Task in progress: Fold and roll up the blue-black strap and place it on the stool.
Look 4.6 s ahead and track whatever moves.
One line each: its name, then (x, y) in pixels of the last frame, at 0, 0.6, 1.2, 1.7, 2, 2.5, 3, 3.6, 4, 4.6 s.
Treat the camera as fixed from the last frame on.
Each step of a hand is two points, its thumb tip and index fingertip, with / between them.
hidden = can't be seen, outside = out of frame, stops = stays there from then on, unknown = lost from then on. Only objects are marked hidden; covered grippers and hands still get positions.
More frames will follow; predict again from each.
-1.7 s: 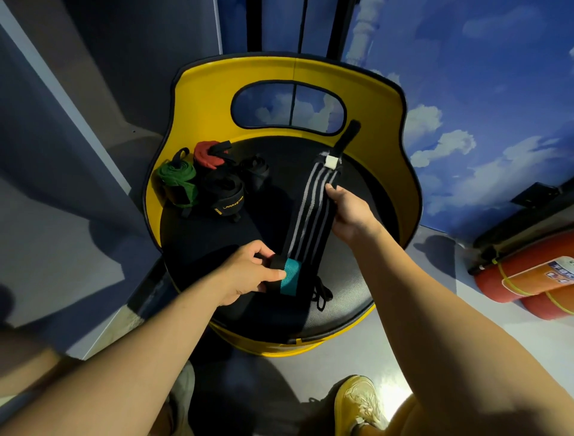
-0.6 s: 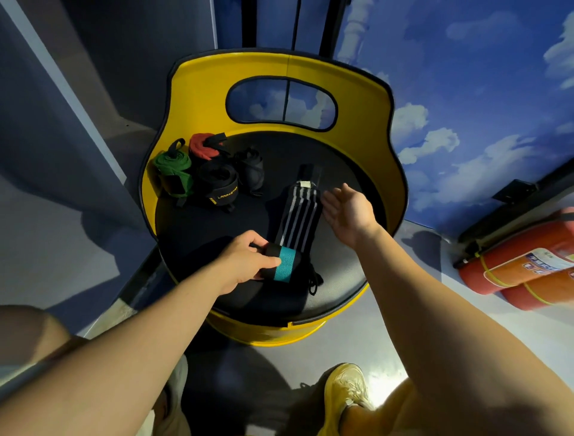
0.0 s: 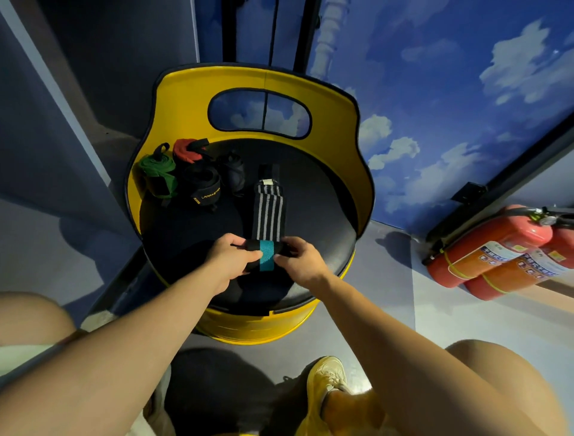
black striped wrist strap with teal patch: (268, 232) (270, 231) (276, 218) (271, 228) (266, 232) (264, 218) (265, 235) (265, 226) (267, 226) (265, 233)
left hand: (260, 255)/(250, 242) (256, 259)/(250, 251) (260, 231)/(246, 250) (258, 259)/(256, 242) (257, 245)/(248, 254) (256, 220)/(247, 223) (255, 260)/(250, 246) (253, 216)/(244, 236) (259, 231)/(258, 232) (252, 220)/(244, 234)
right hand: (275, 258)/(281, 242) (274, 261)/(279, 253) (280, 236)/(288, 231) (281, 261)/(282, 242) (281, 248)/(284, 244) (278, 223)/(284, 222) (278, 260)/(284, 239) (276, 215)/(283, 236) (279, 232)/(280, 229) (275, 222)/(277, 239)

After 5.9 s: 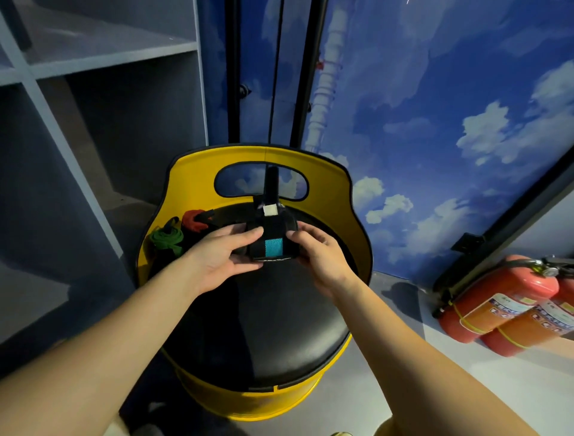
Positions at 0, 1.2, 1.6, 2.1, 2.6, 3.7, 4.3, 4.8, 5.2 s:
black striped wrist strap with teal patch: (273, 237) (263, 236) (252, 227) (260, 226) (262, 224) (275, 260) (277, 266) (269, 253) (258, 244)
left hand: (262, 235)/(263, 227) (263, 235)/(253, 214) (257, 225)/(243, 204) (261, 227)/(248, 206) (265, 226)/(247, 202) (267, 272)/(268, 240) (272, 277)/(276, 242) (266, 256)/(262, 232) (264, 245)/(252, 222)
right hand: (287, 235)/(287, 226) (282, 218)/(270, 225) (273, 225)/(266, 220) (270, 237)/(283, 235) (268, 238)/(277, 248) (292, 231)/(288, 230) (295, 222)/(290, 226) (282, 223)/(277, 222) (273, 236)/(267, 223)

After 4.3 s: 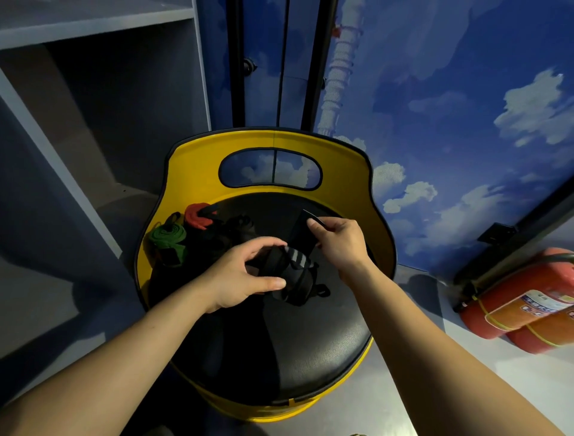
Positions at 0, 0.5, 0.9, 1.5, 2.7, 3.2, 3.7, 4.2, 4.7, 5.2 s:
black striped wrist strap with teal patch: (291, 270) (282, 256) (269, 246) (273, 241) (272, 235) (259, 225) (281, 235) (282, 253) (278, 288) (277, 283)
left hand: (285, 284)/(290, 243) (278, 258)/(273, 231) (275, 247)/(262, 220) (276, 251)/(266, 215) (264, 231)/(260, 214) (267, 229)/(242, 203) (267, 243)/(275, 226) (264, 262)/(266, 238) (260, 274)/(262, 266) (261, 274)/(262, 265)
right hand: (310, 218)/(304, 223) (295, 221)/(290, 219) (286, 236)/(279, 221) (284, 230)/(291, 214) (282, 229)/(289, 212) (282, 236)/(278, 223) (287, 223)/(280, 235) (279, 277)/(283, 253) (274, 311)/(285, 273) (271, 306)/(281, 271)

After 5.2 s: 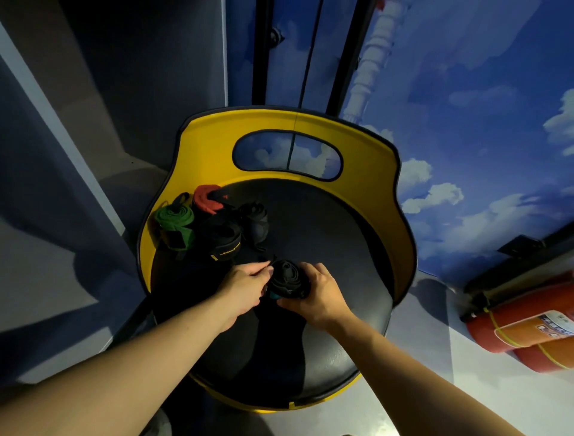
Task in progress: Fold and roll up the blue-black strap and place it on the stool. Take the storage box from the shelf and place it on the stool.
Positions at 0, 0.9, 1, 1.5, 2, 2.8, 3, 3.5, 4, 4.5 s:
black striped wrist strap with teal patch: (287, 280) (263, 250) stops
left hand: (271, 268)/(272, 258) (247, 254)/(243, 243) (246, 254)/(240, 241) (242, 255)/(240, 245) (254, 252)/(251, 242) (244, 180)/(194, 59) (21, 15)/outside unknown
right hand: (279, 303)/(292, 267) (260, 269)/(273, 235) (259, 267)/(274, 234) (260, 268)/(278, 235) (289, 254)/(303, 235) (365, 181)/(417, 85) unknown

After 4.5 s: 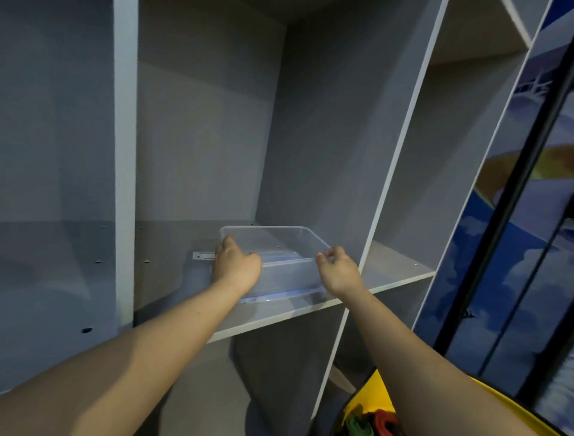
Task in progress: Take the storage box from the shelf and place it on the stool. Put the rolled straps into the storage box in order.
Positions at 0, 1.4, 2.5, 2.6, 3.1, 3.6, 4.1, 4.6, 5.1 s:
clear plastic storage box: (275, 261) outside outside outside outside stops
left hand: (247, 257)/(234, 242) outside outside outside outside outside outside outside outside
right hand: (320, 254)/(324, 257) outside outside outside outside outside outside outside outside

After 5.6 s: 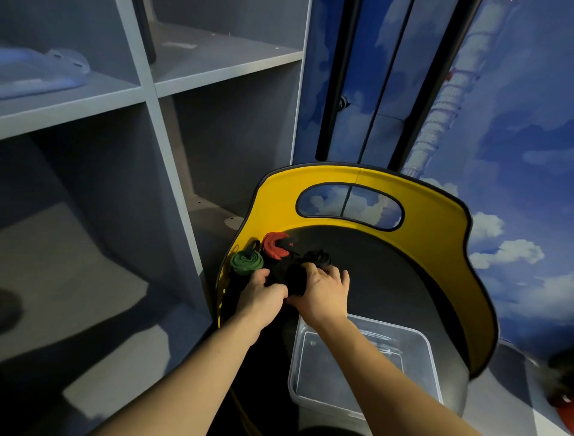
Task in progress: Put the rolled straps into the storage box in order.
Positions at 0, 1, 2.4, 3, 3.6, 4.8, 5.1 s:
rolled black strap with yellow lettering: (287, 278) (305, 255) (343, 349) (337, 354) (330, 344) (324, 341) (324, 340)
left hand: (286, 292)/(271, 271) (294, 266)/(285, 237) (324, 366)/(328, 324) (318, 358)/(320, 325) (294, 341)/(309, 313) (325, 365)/(310, 311) (324, 361)/(309, 310)
right hand: (285, 291)/(303, 266) (303, 279)/(324, 240) (342, 385)/(371, 350) (340, 384)/(366, 351) (333, 368)/(348, 329) (335, 364)/(341, 329) (337, 363)/(341, 328)

